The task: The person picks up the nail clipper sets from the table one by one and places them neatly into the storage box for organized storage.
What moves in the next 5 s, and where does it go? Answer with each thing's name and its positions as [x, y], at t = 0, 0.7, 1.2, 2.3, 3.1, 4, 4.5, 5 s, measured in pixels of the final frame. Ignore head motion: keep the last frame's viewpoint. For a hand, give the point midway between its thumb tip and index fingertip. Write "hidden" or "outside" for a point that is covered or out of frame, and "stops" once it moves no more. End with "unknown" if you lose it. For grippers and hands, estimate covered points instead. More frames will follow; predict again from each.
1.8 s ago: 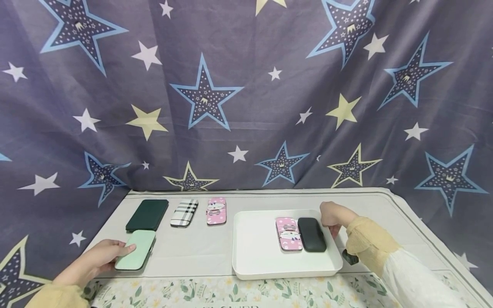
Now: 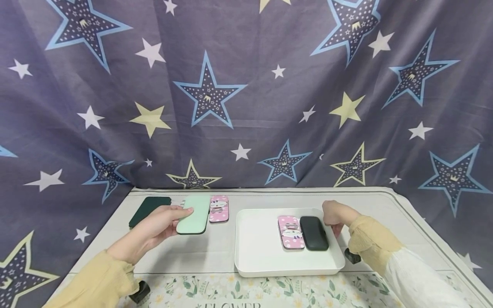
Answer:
mint green nail clipper case: [194, 214] [227, 199] [248, 206] [266, 227] [266, 231] stops
left hand: [189, 209] [221, 197] [240, 205] [258, 227] [255, 228] [253, 231] [249, 221] [237, 191]

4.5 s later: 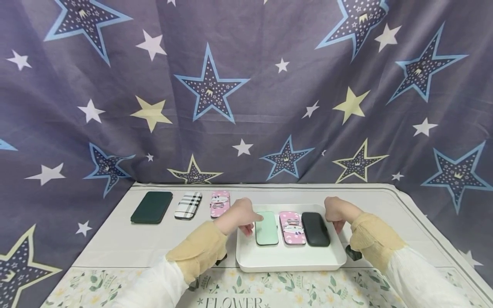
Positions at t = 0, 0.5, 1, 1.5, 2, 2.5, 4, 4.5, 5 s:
pink cartoon nail clipper case: [220, 204] [220, 204] [220, 204] [220, 204] [220, 204] [223, 205] [223, 203] [223, 201] [220, 192]
left hand: [251, 218] [239, 187] [236, 182] [229, 194] [221, 194] [220, 196] [212, 198] [211, 197] [211, 188]

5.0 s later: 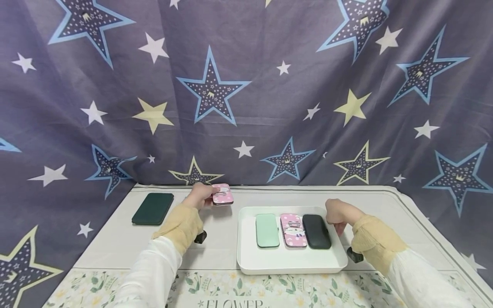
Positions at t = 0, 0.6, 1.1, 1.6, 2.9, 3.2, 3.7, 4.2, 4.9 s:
pink cartoon nail clipper case: [222, 194] [234, 188] [258, 193] [287, 204] [313, 223] [315, 223] [319, 226] stops
left hand: [212, 190] [224, 184] [248, 187] [277, 199] [301, 215] [303, 216] stops

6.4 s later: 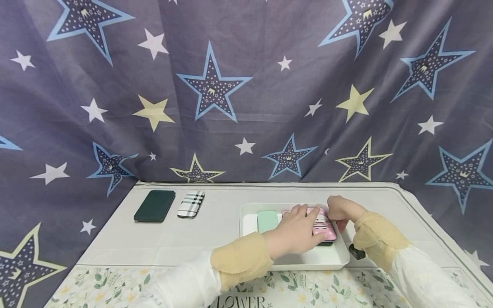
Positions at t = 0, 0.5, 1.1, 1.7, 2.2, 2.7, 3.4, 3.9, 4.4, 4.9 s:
left hand: [316, 219] [298, 209] [245, 200] [211, 187] [199, 187] [194, 189] [190, 194] [192, 198] [192, 197] [186, 194]

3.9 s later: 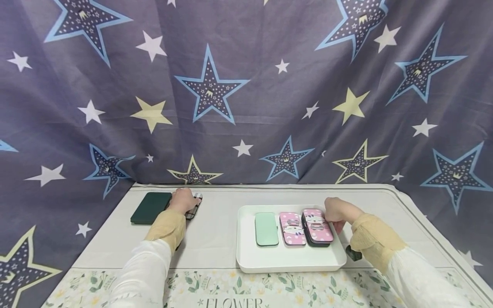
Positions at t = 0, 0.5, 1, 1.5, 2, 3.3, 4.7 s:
white plaid nail clipper case: [194, 205] [194, 205] [193, 205] [192, 205] [198, 197] [244, 190] [289, 213]
left hand: [189, 200] [190, 199] [184, 195] [184, 196] [189, 188] [237, 182] [279, 205]

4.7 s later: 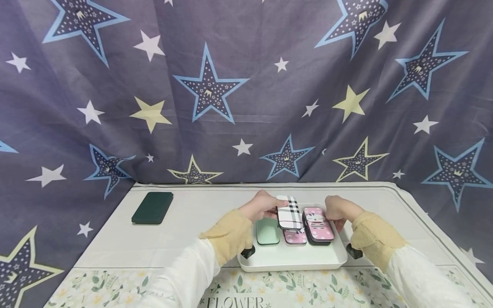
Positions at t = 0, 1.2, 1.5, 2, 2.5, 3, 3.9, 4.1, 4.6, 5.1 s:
white plaid nail clipper case: [289, 212] [295, 222] stops
left hand: [279, 204] [282, 211] [283, 214] [281, 214] [280, 215] [278, 216] [267, 204] [259, 200] [221, 189] [184, 185]

